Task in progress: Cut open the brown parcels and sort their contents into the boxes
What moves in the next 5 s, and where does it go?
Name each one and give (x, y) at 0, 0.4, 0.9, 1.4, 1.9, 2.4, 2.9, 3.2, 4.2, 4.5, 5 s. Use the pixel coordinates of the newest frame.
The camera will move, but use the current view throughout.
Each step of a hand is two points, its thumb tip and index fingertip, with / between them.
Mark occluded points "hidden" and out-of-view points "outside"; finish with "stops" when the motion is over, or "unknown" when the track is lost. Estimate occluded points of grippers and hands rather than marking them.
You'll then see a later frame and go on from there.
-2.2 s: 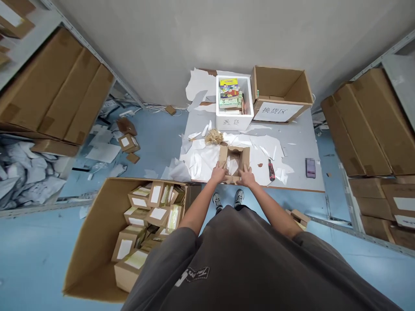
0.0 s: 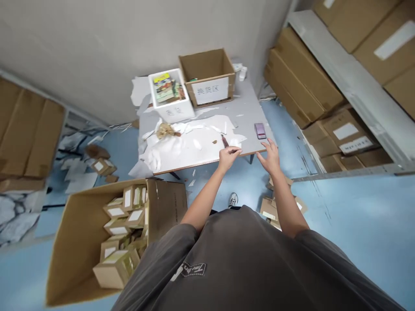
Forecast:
taped brown parcel: (115, 270) (115, 270) (115, 270) (116, 271) (131, 258) (128, 254) (97, 233) (125, 174) (191, 144) stops
left hand: (242, 150)/(241, 151) (173, 170)/(173, 165) (102, 225)/(109, 222) (112, 268)/(106, 273) (144, 258)/(128, 263) (140, 257)/(123, 261) (115, 243)/(90, 242) (138, 191)/(121, 180) (188, 156)/(184, 145) (185, 158)/(187, 148) (186, 153)/(187, 145)
right hand: (258, 153)/(260, 143) (185, 165)/(182, 156) (115, 208)/(102, 201) (109, 249)/(96, 250) (143, 250)/(128, 259) (142, 245)/(129, 252) (122, 227)/(101, 233) (146, 180)/(129, 176) (196, 155)/(197, 147) (194, 154)/(193, 142) (194, 153)/(193, 145)

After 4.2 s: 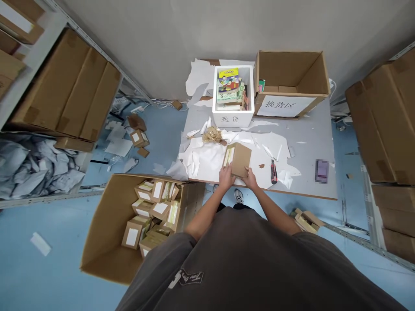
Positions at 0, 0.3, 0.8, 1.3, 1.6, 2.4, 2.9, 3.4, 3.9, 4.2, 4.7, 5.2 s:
taped brown parcel: (237, 160) (238, 158) (239, 158) (239, 161) (238, 162) (243, 163) (244, 159) (242, 157) (243, 156) (242, 156) (241, 156) (245, 163)
left hand: (234, 177)/(233, 163) (230, 178)/(236, 168) (233, 173)/(235, 164) (235, 158)/(231, 150) (234, 167)/(233, 156) (242, 160)/(240, 146) (239, 175)/(240, 162) (237, 154)/(234, 144) (237, 161)/(236, 151) (238, 157)/(235, 146) (241, 165)/(239, 145) (247, 176)/(241, 156)
right hand: (241, 177)/(243, 167) (240, 176)/(243, 162) (240, 175)/(241, 165) (246, 155)/(248, 149) (244, 168)/(246, 156) (249, 156)/(251, 146) (248, 177)/(248, 163) (250, 154)/(249, 145) (249, 163)/(248, 152) (248, 157)/(247, 147) (271, 166)/(272, 159) (271, 169)/(273, 168)

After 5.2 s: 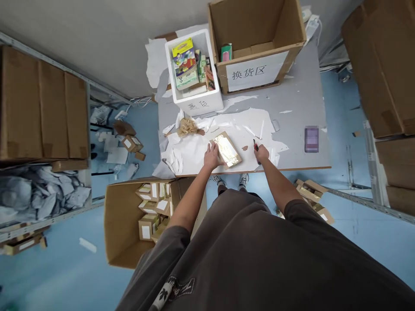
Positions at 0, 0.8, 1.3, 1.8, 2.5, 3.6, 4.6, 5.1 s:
red and black utility knife: (256, 149) (223, 144) hidden hidden (251, 179) (257, 172) (252, 182) (260, 176)
left hand: (227, 164)/(218, 144) (229, 163)/(221, 142) (225, 162)/(221, 142) (225, 162)/(221, 142) (227, 162)/(221, 144) (232, 169)/(237, 157) (234, 169)/(236, 153) (238, 162)/(236, 147)
right hand: (255, 150)/(258, 149) (225, 144)/(225, 142) (225, 149)/(224, 142) (228, 162)/(231, 156) (243, 172)/(244, 170) (249, 162)/(248, 164) (242, 171)/(245, 174) (255, 164)/(253, 168)

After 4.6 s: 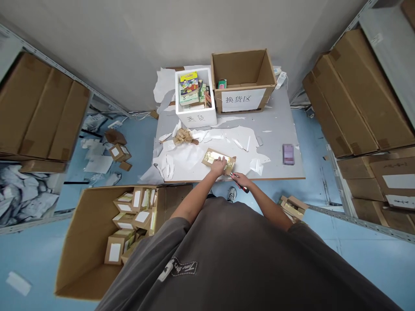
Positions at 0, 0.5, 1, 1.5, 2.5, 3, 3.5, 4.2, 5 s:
red and black utility knife: (240, 182) (247, 177) (244, 172) (240, 169) (247, 164) (237, 148) (235, 164) stops
left hand: (224, 174)/(227, 159) (228, 168)/(226, 154) (229, 163)/(227, 154) (229, 164)/(227, 156) (229, 163)/(226, 157) (220, 164)/(218, 156) (214, 168)/(221, 163) (224, 171)/(225, 160) (225, 174)/(224, 159)
right hand: (231, 175)/(234, 179) (243, 169)/(241, 173) (240, 171)/(239, 170) (237, 169)/(238, 167) (241, 164)/(246, 163) (229, 153)/(238, 148) (228, 166)/(236, 162) unknown

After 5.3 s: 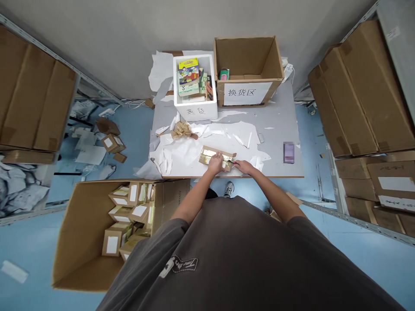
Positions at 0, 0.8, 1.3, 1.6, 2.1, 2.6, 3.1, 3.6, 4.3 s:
red and black utility knife: (237, 164) (235, 164) (235, 165) (234, 165) (235, 167) (239, 174) (239, 180) (242, 184) (239, 178)
left hand: (223, 172)/(224, 157) (223, 172)/(223, 163) (223, 173)/(223, 164) (223, 172)/(223, 163) (223, 173)/(223, 164) (222, 172)/(222, 166) (221, 172)/(223, 164) (224, 164)/(224, 161) (225, 164)/(221, 155)
right hand: (234, 164)/(236, 167) (234, 165)/(235, 165) (234, 166)/(235, 168) (234, 166)/(234, 166) (233, 167)/(234, 168) (233, 168)/(234, 171) (232, 173)/(234, 176) (235, 176)/(238, 180) (238, 168)/(236, 173)

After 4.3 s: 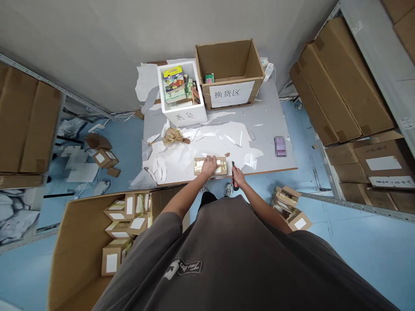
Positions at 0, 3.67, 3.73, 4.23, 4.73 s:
taped brown parcel: (211, 166) (204, 157) (203, 157) (203, 155) (205, 153)
red and black utility knife: (235, 177) (217, 165) (218, 164) (218, 162) (215, 154)
left hand: (220, 165)/(215, 156) (203, 163)/(202, 162) (200, 162)/(203, 161) (201, 162)/(199, 160) (213, 157)/(198, 146)
right hand: (233, 167)/(232, 172) (215, 163)/(211, 159) (215, 162)/(211, 157) (212, 161)/(211, 157) (205, 147)/(212, 149)

